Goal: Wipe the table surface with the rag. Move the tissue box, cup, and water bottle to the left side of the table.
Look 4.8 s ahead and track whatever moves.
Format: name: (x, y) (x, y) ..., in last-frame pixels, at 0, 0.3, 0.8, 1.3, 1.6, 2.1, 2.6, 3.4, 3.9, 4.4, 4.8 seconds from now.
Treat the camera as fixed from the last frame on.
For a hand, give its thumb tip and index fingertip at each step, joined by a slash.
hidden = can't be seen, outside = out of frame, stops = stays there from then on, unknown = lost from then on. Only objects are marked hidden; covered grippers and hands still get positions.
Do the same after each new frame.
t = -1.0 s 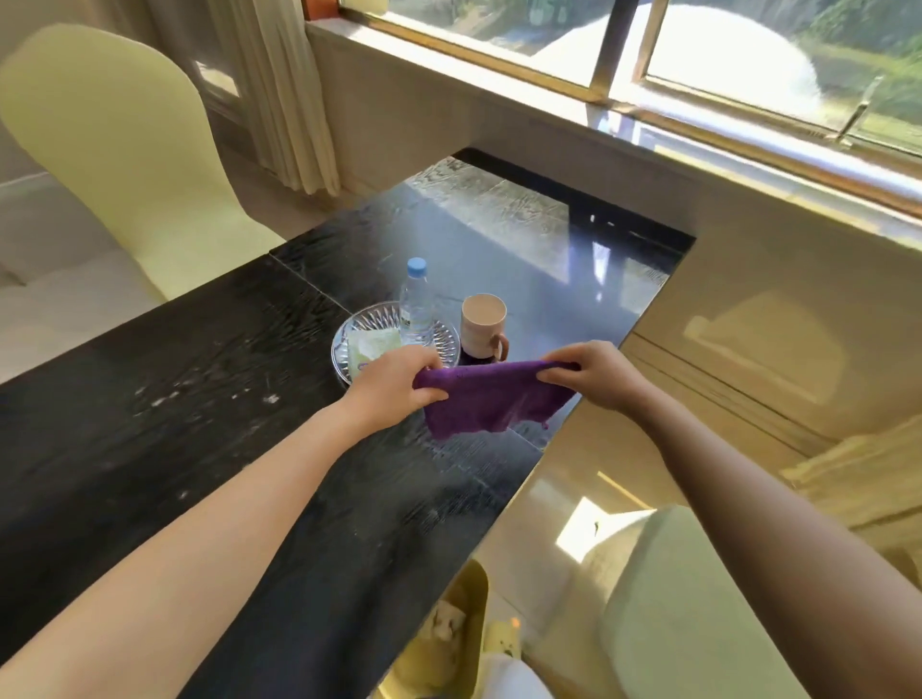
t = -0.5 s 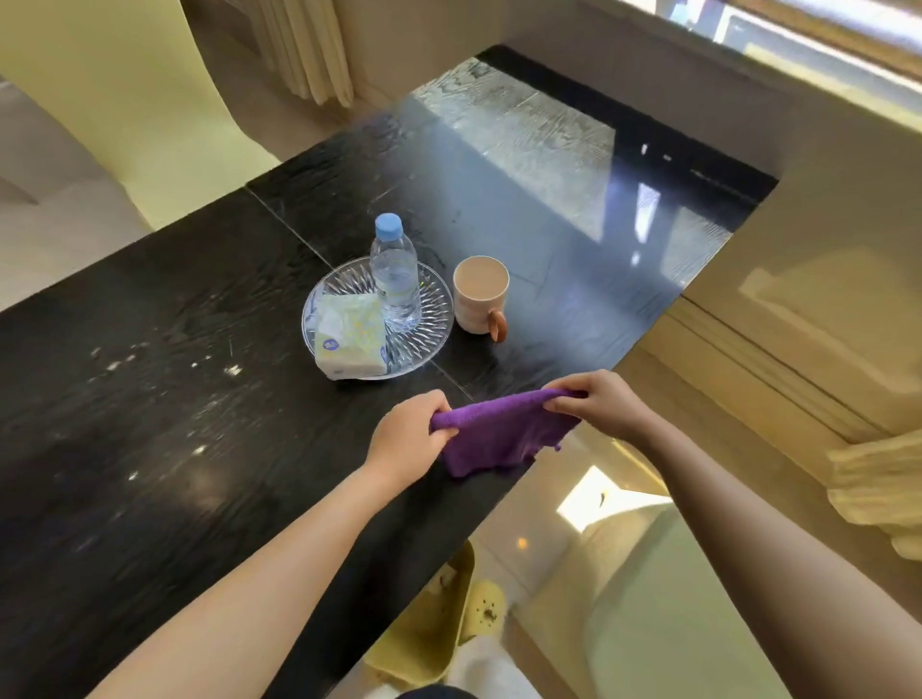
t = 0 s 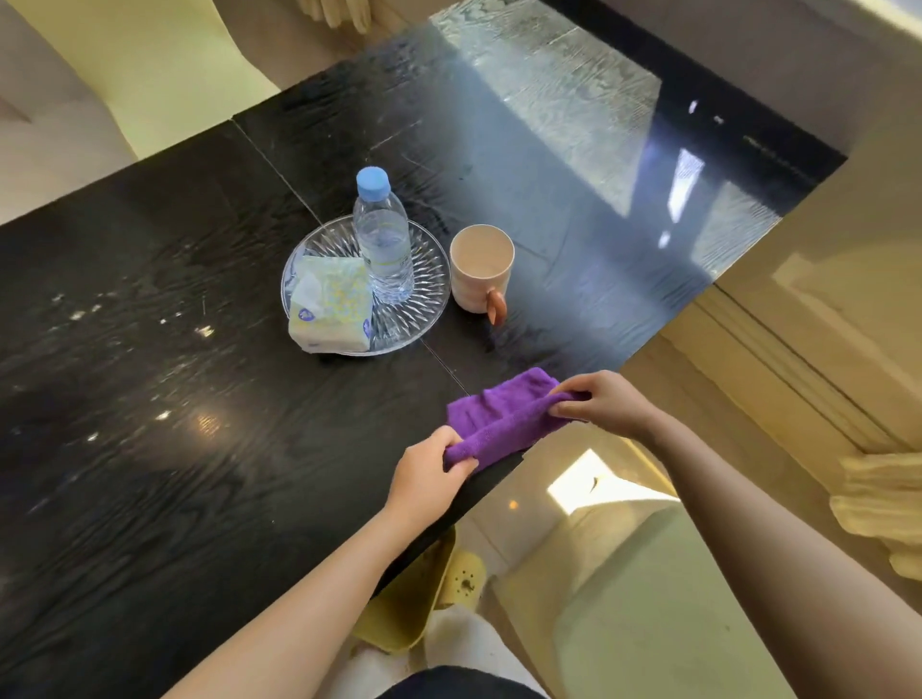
green soft tissue pack: (330, 303) (330, 303) (330, 303) (330, 303) (334, 296) (249, 312) (32, 447) outside outside outside outside
cream mug with orange handle: (481, 268) (481, 268) (481, 268) (481, 268) (483, 264) (445, 257) (214, 354) outside outside outside outside
left hand: (474, 456)/(466, 457) (453, 403)/(445, 397) (445, 408)/(426, 395) (355, 326)/(292, 310) (347, 324)/(317, 327) (248, 337)/(217, 336) (26, 487)/outside outside outside outside outside
right hand: (549, 407)/(546, 406) (531, 369)/(535, 362) (528, 361)/(519, 358) (482, 292)/(494, 296) (481, 288)/(475, 311) (465, 284)/(461, 323) (236, 377)/(249, 425) outside outside outside outside

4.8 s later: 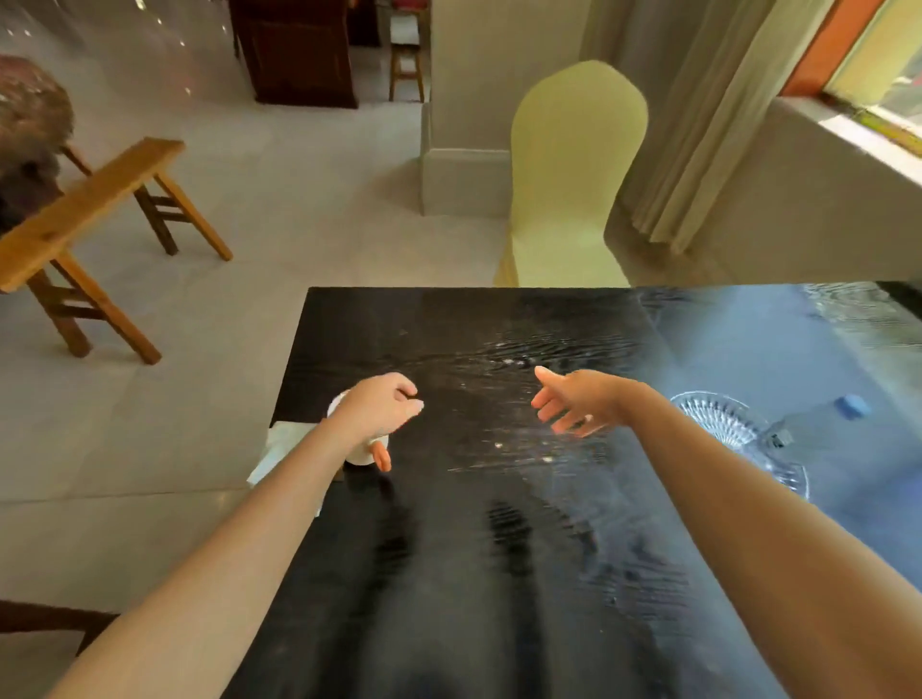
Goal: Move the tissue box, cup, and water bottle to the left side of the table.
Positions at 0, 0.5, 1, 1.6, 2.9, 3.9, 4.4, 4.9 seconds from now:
clear water bottle with blue cap: (804, 432) (804, 432) (804, 437) (784, 433) (406, 496) (344, 459) (346, 456) (350, 455)
round cut-glass plate: (730, 437) (730, 437) (730, 437) (715, 463) (516, 451) (485, 459) (476, 465) (476, 466)
left hand: (419, 397)/(417, 389) (677, 432)/(655, 437) (827, 454)/(787, 398) (820, 443)/(784, 402) (433, 491)/(386, 463) (366, 455)/(327, 428) (370, 447)/(327, 422) (373, 461)/(331, 433)
right hand: (535, 366)/(533, 411) (775, 470)/(774, 488) (831, 497)/(837, 520) (783, 500)/(789, 495) (579, 477)/(592, 466) (538, 503)/(543, 494) (523, 522)/(524, 521) (522, 538)/(524, 542)

